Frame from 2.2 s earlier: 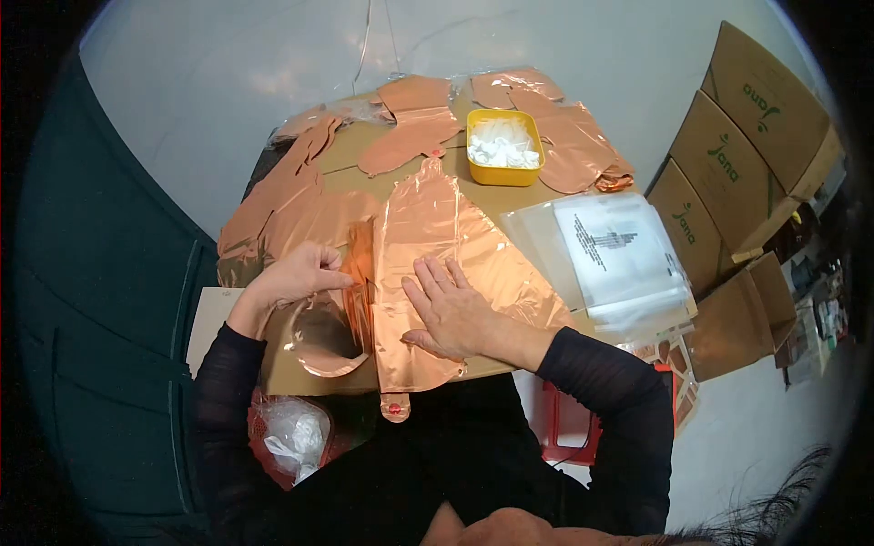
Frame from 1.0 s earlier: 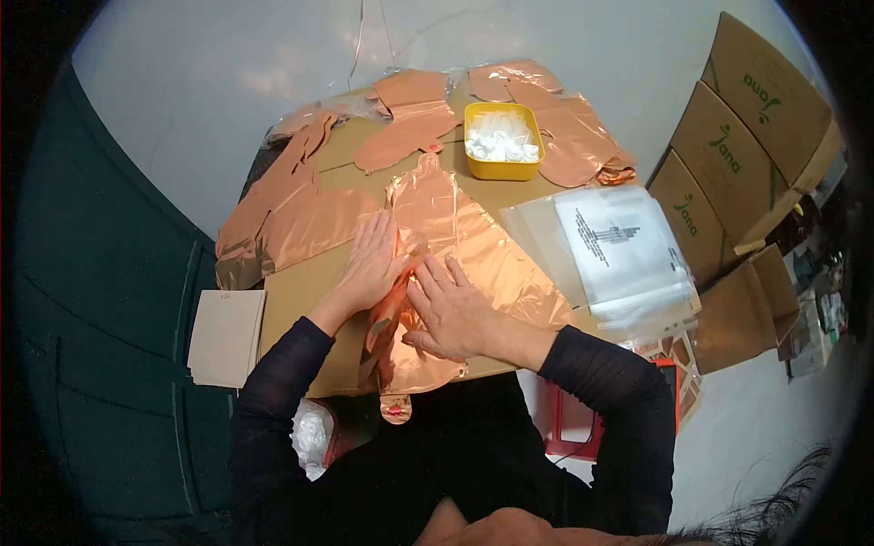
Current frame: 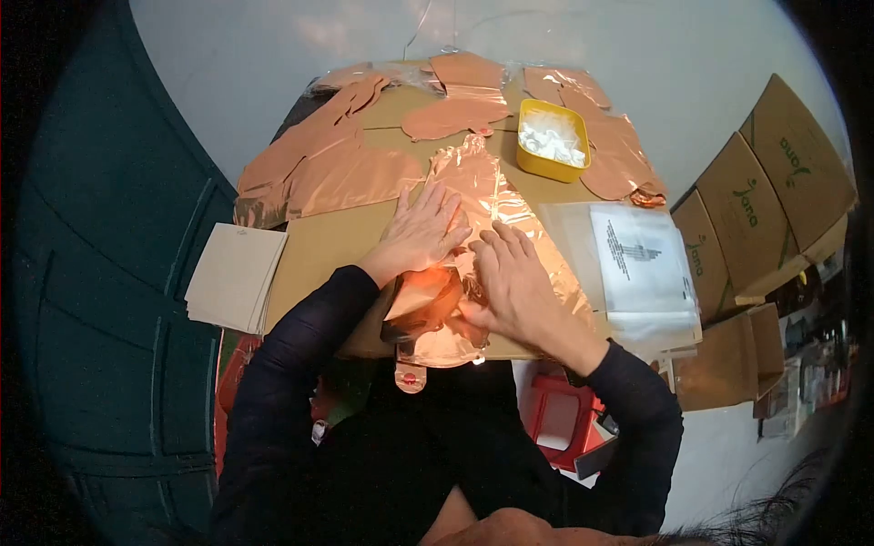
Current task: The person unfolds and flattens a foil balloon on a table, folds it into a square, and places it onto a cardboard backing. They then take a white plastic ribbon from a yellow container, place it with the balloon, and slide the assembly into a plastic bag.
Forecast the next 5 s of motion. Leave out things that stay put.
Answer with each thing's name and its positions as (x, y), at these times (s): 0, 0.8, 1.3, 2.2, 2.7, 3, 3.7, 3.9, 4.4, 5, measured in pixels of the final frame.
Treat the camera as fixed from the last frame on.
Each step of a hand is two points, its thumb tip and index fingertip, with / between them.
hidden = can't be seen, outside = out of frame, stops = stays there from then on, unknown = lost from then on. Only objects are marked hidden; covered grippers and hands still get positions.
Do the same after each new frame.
rose gold foil balloon: (464, 259) (465, 261) (468, 261) (475, 261) (475, 256) (476, 259) (469, 250) (475, 250) (479, 254) (483, 259)
left hand: (463, 231)/(452, 196) (449, 214)/(447, 189) (436, 322)/(447, 253) (437, 337)/(455, 258) (442, 289)/(432, 211) (442, 277)/(417, 204) (446, 287)/(428, 206) (451, 289)/(436, 207) (457, 295)/(452, 221) (452, 309)/(452, 222)
right hand: (467, 306)/(469, 248) (476, 344)/(456, 319) (477, 345)/(460, 322) (583, 360)/(567, 371) (601, 358)/(583, 379) (571, 327)/(572, 313) (505, 277)/(504, 245) (510, 280)/(510, 248) (513, 283)/(515, 252) (555, 379)/(535, 396)

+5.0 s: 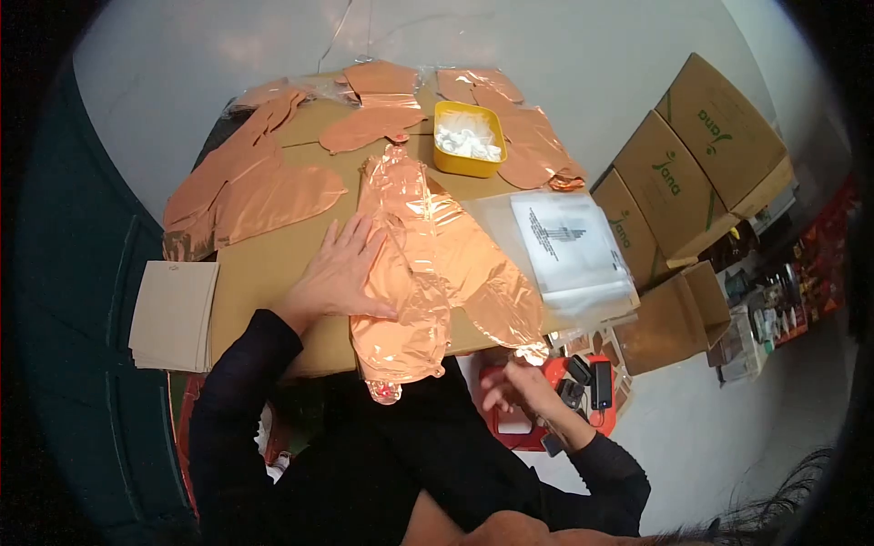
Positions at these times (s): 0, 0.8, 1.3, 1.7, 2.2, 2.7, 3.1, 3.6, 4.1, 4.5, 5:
rose gold foil balloon: (412, 262) (400, 257) (398, 261) (395, 262) (395, 265) (393, 266) (393, 267) (394, 269) stops
left hand: (391, 315)/(378, 230) (377, 304)/(379, 230) (378, 297)/(378, 230) (372, 294)/(378, 227) unknown
right hand: (504, 365)/(488, 384) (417, 357)/(410, 345) (434, 292)/(448, 246) (413, 256)/(430, 208) (416, 261)/(422, 210) (428, 325)/(404, 285) (431, 336)/(405, 288) (433, 336)/(409, 287) (451, 355)/(433, 290) (429, 350)/(414, 317) (432, 341)/(418, 317)

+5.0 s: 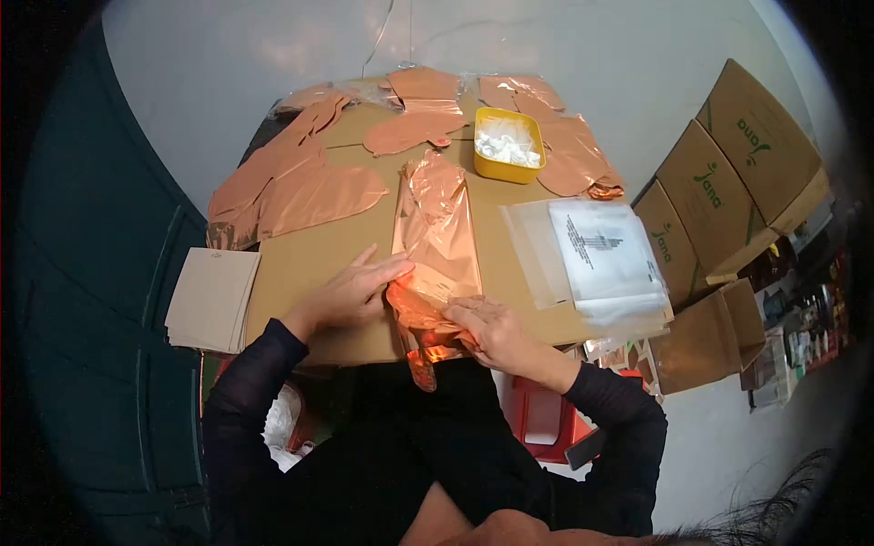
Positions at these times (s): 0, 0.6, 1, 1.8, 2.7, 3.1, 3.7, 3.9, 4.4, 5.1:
rose gold foil balloon: (436, 265) (434, 270) (416, 284) (413, 287) (414, 243) (414, 246) (418, 246) (419, 245) (421, 285) (451, 365)
left hand: (382, 296)/(411, 263) (382, 301)/(405, 281) (380, 326)/(390, 302) (373, 315)/(375, 297) (376, 265)/(366, 280) (377, 269)/(370, 275) (423, 281)/(410, 228) (423, 282)/(408, 232) (425, 329)/(411, 275) (396, 396)/(383, 381)
right hand: (461, 340)/(449, 315) (465, 342)/(447, 310) (477, 318)/(459, 286) (456, 325)/(443, 310) (449, 275)/(462, 247) (453, 278)/(473, 236) (451, 277)/(470, 237) (458, 275)/(473, 234) (480, 378)/(469, 395) (482, 386)/(461, 377)

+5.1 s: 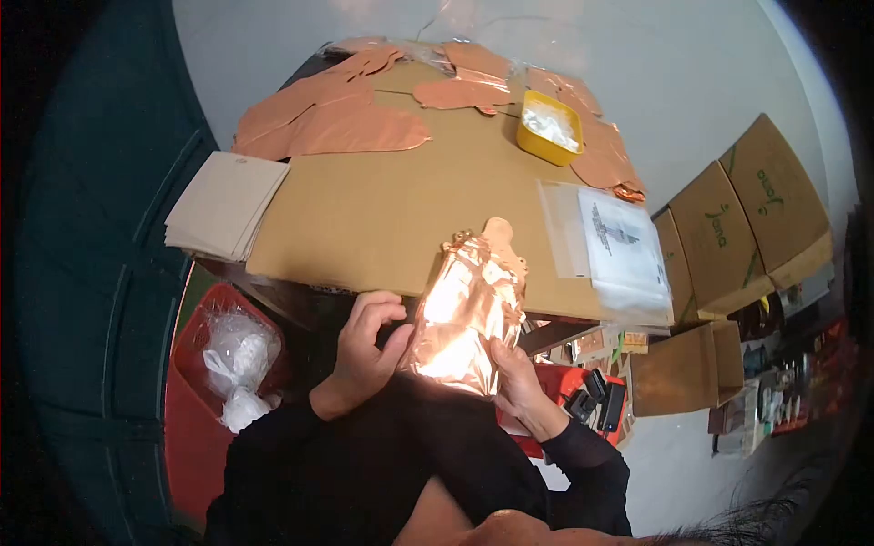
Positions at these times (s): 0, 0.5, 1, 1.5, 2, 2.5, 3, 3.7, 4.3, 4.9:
rose gold foil balloon: (467, 314) (455, 323) (445, 323) (441, 321) (436, 325) (434, 324) (433, 324) (432, 329) (427, 365) (430, 379)
left hand: (410, 330)/(403, 309) (412, 346)/(398, 344) (395, 335)/(394, 345) (390, 332)/(386, 341) (389, 334)/(390, 349) (385, 333)/(387, 336) (387, 330)/(390, 336) (389, 328)/(393, 334) (390, 332)/(402, 330) (387, 336)/(398, 332)
right hand: (497, 340)/(473, 330) (479, 359)/(456, 355) (467, 356)/(447, 350) (461, 355)/(440, 355) (457, 358)/(443, 363) (454, 350)/(439, 357) (457, 345)/(440, 353) (464, 339)/(449, 346) (465, 350)/(450, 335) (478, 357)/(480, 363)

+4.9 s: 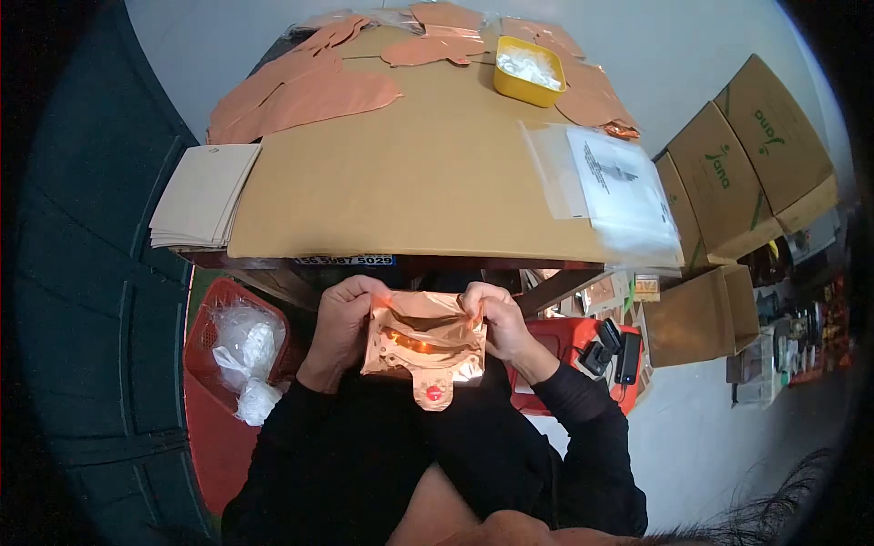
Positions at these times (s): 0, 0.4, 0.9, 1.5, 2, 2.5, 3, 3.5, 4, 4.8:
rose gold foil balloon: (425, 341) (420, 340) (419, 325) (415, 297) (406, 240) (430, 225) (431, 196) (433, 185) (421, 221) (385, 284)
left hand: (375, 300)/(384, 294) (376, 287)/(383, 297) (375, 286)/(381, 290) (388, 290)/(393, 290) (375, 239)/(377, 235) (402, 225)/(415, 202) (408, 200)/(415, 181) (412, 182)/(423, 173) (363, 192)/(370, 212) (397, 214)/(398, 233)
right hand: (474, 313)/(476, 319) (471, 317)/(471, 323) (457, 290)/(448, 306) (449, 278)/(437, 272) (448, 310)/(440, 289) (444, 251)/(453, 229) (443, 250)/(432, 208) (447, 225)/(437, 192) (444, 252)/(430, 225) (421, 321)/(394, 303)

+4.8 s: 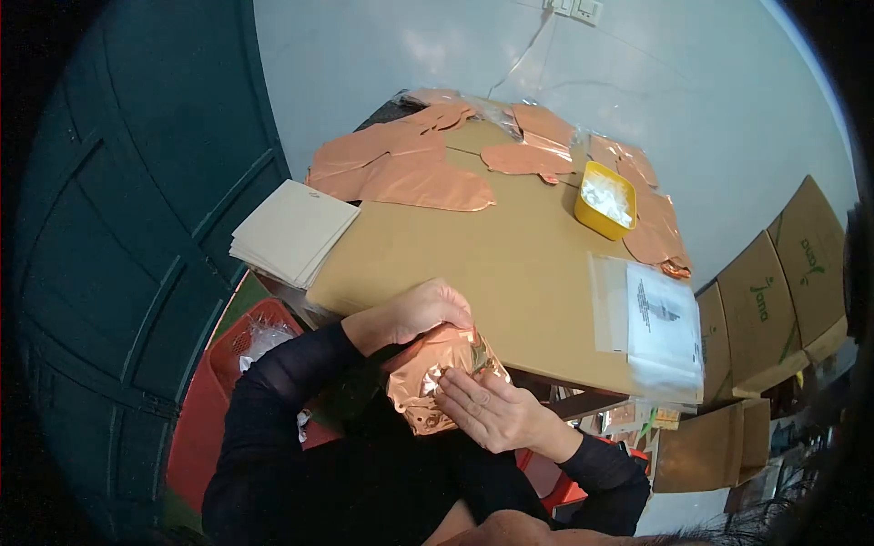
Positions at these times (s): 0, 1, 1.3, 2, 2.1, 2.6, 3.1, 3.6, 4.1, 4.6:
rose gold foil balloon: (444, 375) (578, 325) (580, 323) (582, 325) (583, 326) (593, 330) (592, 335) (602, 337) (605, 338) (610, 339)
cardboard backing card: (295, 229) (295, 229) (302, 236) (306, 237) (305, 232) (333, 202) (472, 269) (492, 303) (496, 319) (502, 306)
left hand: (470, 319)/(465, 335) (299, 268)/(295, 250) (307, 195)/(309, 193) (307, 189)/(308, 191) (305, 183)/(306, 185) (328, 149)/(318, 152) (494, 219)/(485, 212) (485, 357)/(517, 304) (495, 372)/(516, 337) (497, 353)/(511, 326)
right hand: (466, 413)/(449, 394) (602, 338)/(593, 330) (606, 333)/(596, 330) (605, 336)/(599, 323) (606, 337)/(599, 325) (612, 340)/(606, 326) (616, 345)/(605, 324) (626, 346)/(613, 319) (627, 345)/(616, 320) (631, 350)/(620, 325)

